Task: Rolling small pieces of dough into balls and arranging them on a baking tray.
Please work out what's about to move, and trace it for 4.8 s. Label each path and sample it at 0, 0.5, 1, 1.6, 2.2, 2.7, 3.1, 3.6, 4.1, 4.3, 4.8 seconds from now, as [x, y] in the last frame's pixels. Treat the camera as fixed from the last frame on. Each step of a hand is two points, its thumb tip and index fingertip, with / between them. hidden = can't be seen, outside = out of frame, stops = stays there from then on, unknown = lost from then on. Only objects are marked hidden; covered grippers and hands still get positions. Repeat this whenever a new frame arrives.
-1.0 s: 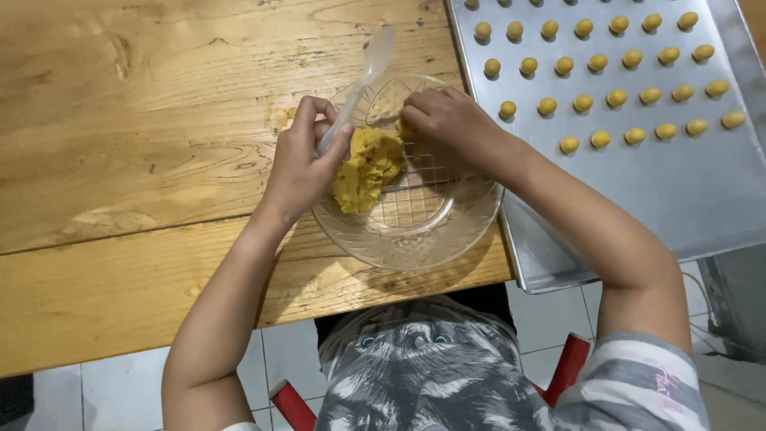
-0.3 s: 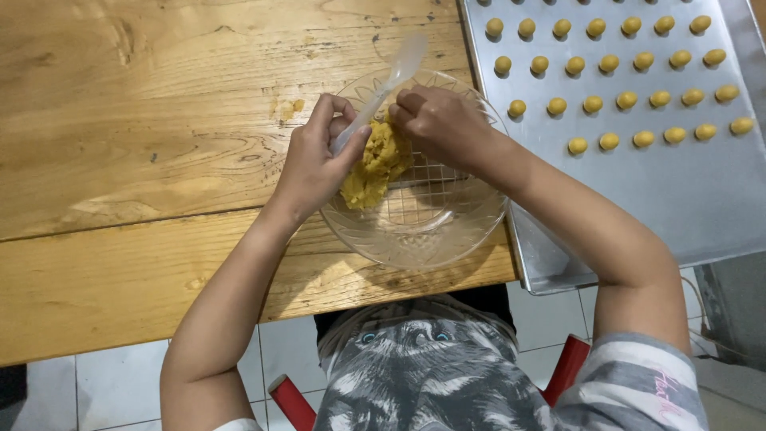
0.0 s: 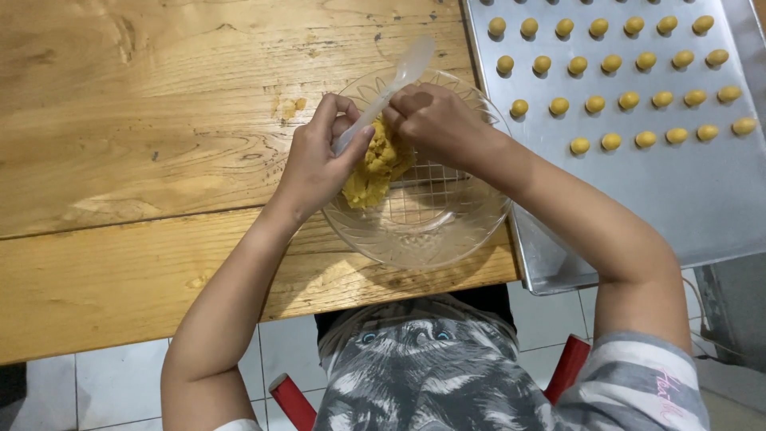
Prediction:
translucent plastic spoon: [384, 97] [380, 91] [375, 84] [378, 88] [379, 90] [379, 83] [382, 83] [383, 85] [382, 89] [383, 89] [381, 98]
small piece of yellow dough: [403, 113] [397, 108] [429, 142] hidden hidden [436, 137] [449, 125] [456, 128] stops
left hand: [373, 132]/[363, 122] [369, 124]/[358, 121] [360, 124]/[370, 102] [361, 125]/[373, 103] [363, 126]/[375, 105] [359, 123]/[374, 102] [366, 120]/[376, 109] [361, 123]/[377, 105] [355, 120]/[376, 107] [357, 120]/[377, 106] [373, 131]/[378, 120]
right hand: [398, 118]/[393, 116] [401, 116]/[385, 97] [434, 145]/[428, 133] [435, 145]/[430, 138] [440, 160]/[430, 153] [442, 140]/[422, 128] [452, 123]/[432, 116] [444, 146]/[430, 126] [442, 136]/[432, 123] [444, 133]/[428, 123] [445, 146]/[425, 116]

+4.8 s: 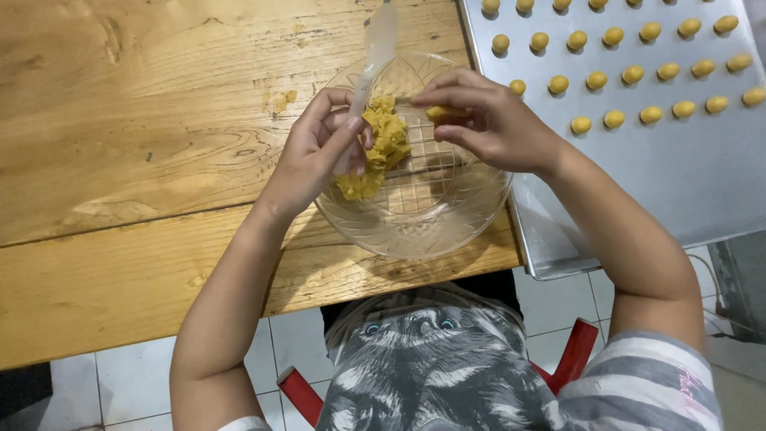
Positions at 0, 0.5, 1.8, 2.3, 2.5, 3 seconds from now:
translucent plastic spoon: [365, 84] [369, 89] [406, 133] [422, 145] stops
left hand: [359, 119]/[365, 107] [364, 125]/[367, 111] [396, 163]/[404, 140] [402, 177]/[413, 151] stops
right hand: [435, 131]/[413, 100] [437, 117]/[421, 90] [434, 120]/[435, 100] [438, 136]/[431, 124] stops

